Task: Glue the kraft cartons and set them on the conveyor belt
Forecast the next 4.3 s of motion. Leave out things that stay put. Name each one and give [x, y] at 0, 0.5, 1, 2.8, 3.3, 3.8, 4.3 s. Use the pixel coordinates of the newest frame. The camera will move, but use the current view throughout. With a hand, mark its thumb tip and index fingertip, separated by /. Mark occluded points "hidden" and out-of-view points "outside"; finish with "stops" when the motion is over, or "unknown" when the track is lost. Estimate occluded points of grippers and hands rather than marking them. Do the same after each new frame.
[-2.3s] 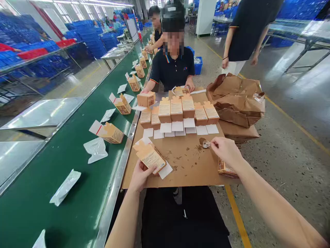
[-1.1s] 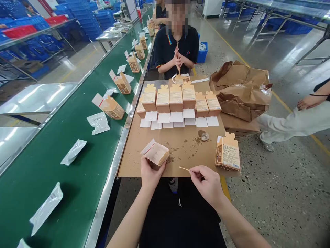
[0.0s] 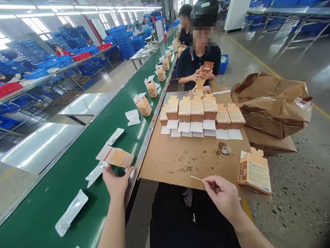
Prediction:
cotton swab: [197, 178] [212, 182] [218, 185] [222, 188] [234, 155] [225, 149] [229, 149]
kraft carton: [119, 158] [114, 150] [119, 143] [153, 96] stops
kraft carton: hidden hidden hidden hidden [157, 102] [136, 144] [157, 154]
left hand: [131, 167]/[110, 165] [156, 111]/[153, 110] [112, 138]/[105, 142] [141, 113]/[135, 107] [154, 112]/[149, 110] [138, 150]/[135, 141] [155, 161]/[149, 149]
right hand: [206, 180]/[204, 188] [221, 186]/[219, 192] [226, 190]/[228, 193] [232, 195]/[231, 199] [244, 161]/[239, 164] [229, 149]/[228, 155] [230, 153]/[227, 156]

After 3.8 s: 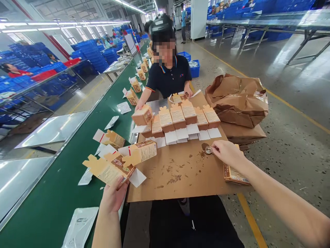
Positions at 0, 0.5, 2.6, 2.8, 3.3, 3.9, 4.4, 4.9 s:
cotton swab: [210, 148] [213, 148] [197, 185] [199, 181] [215, 164] [211, 147] [180, 181] [184, 181]
kraft carton: [113, 169] [135, 177] [91, 188] stops
kraft carton: [144, 150] [144, 150] [144, 150] [144, 150] [141, 166] [148, 171] [152, 171] [160, 177]
left hand: [122, 171]/[119, 161] [141, 179]/[135, 166] [112, 198]/[77, 210] [134, 174]/[118, 165] [133, 169]/[141, 155] [149, 174]/[147, 169] [162, 172]/[149, 171] [172, 179]/[151, 176]
right hand: [214, 147]/[214, 153] [214, 152]/[213, 156] [205, 186]/[204, 192] [208, 184]/[207, 190] [224, 166]/[221, 170] [215, 147]/[216, 152] [184, 181]/[183, 187] [191, 182]/[189, 188]

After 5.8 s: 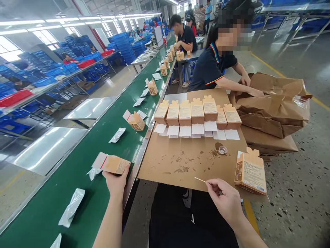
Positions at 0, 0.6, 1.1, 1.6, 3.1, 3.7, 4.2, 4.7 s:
cotton swab: [201, 180] [202, 180] [223, 172] [225, 149] [193, 182] [192, 177] [201, 177] [227, 163]
kraft carton: [115, 165] [136, 117] stops
kraft carton: [162, 112] [162, 112] [161, 110] [159, 150] [168, 162] [111, 166] [118, 151] [118, 151]
left hand: [129, 164]/[112, 167] [125, 164]/[112, 165] [157, 113]/[156, 117] [159, 158]/[157, 152] [174, 172]/[163, 161] [126, 169]/[107, 168] [150, 136]/[148, 134] unknown
right hand: [208, 181]/[206, 188] [210, 182]/[209, 187] [237, 178]/[231, 181] [230, 149]/[229, 155] [202, 185]/[199, 192] [201, 179]/[199, 186] [211, 180]/[209, 186] [238, 168]/[233, 171]

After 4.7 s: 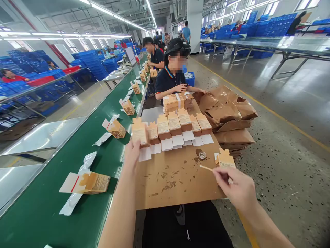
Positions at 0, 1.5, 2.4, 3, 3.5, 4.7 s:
cotton swab: [206, 167] [181, 188] [184, 191] [196, 183] [208, 172] [171, 189]
kraft carton: hidden [153, 181] [93, 200] [121, 130] stops
kraft carton: [143, 133] [143, 133] [143, 133] [143, 133] [138, 134] [150, 173]
right hand: [216, 170]/[212, 174] [189, 189]/[187, 196] [192, 191]/[191, 198] [206, 184]/[203, 190] [218, 173]/[214, 179] [176, 188]/[174, 195]

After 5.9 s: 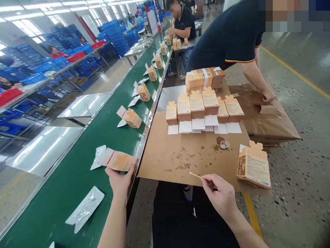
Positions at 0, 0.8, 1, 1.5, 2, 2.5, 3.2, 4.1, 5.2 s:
cotton swab: [195, 175] [214, 177] [221, 179] [229, 143] [226, 143] [180, 162] [198, 170] [192, 172] [232, 146]
kraft carton: [120, 161] [119, 146] stops
kraft carton: [172, 113] [172, 113] [172, 112] [154, 137] [168, 147] [168, 144] [173, 152] [116, 160] [143, 100]
kraft carton: [184, 107] [184, 107] [184, 107] [184, 107] [184, 107] [184, 107] [184, 107] [184, 107] [171, 112]
left hand: [135, 164]/[116, 167] [153, 123]/[149, 123] [173, 110]/[167, 111] [157, 144]/[153, 139] [170, 155]/[164, 147] [171, 153]/[166, 146] [174, 163]/[167, 152] [131, 165]/[117, 163] [170, 122]/[169, 117]
right hand: [204, 178]/[201, 184] [226, 182]/[222, 187] [235, 185]/[229, 190] [236, 145]/[233, 150] [230, 145]/[227, 150] [183, 162]/[181, 168] [205, 173]/[201, 178] [200, 173]/[197, 179] [239, 150]/[234, 153]

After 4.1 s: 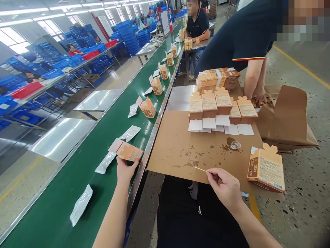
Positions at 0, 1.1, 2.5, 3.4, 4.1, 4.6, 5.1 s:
cotton swab: [201, 169] [243, 147] [205, 165] [206, 173] [227, 172] [249, 159] [236, 146]
kraft carton: [129, 152] [163, 94] stops
kraft carton: [196, 105] [184, 110] [186, 150] [124, 158] [139, 138] stops
kraft carton: [209, 104] [209, 104] [209, 104] [209, 104] [209, 104] [195, 101] [177, 144]
left hand: [139, 158]/[126, 155] [181, 119]/[179, 115] [187, 162]/[178, 150] [136, 161]/[117, 159] [183, 118]/[179, 116] [199, 112]/[195, 110] [180, 152]/[172, 145]
right hand: [209, 171]/[206, 177] [251, 151]/[245, 155] [213, 168]/[209, 172] [214, 173]/[211, 180] [240, 176]/[234, 182] [264, 166]/[254, 169] [240, 146]/[240, 152]

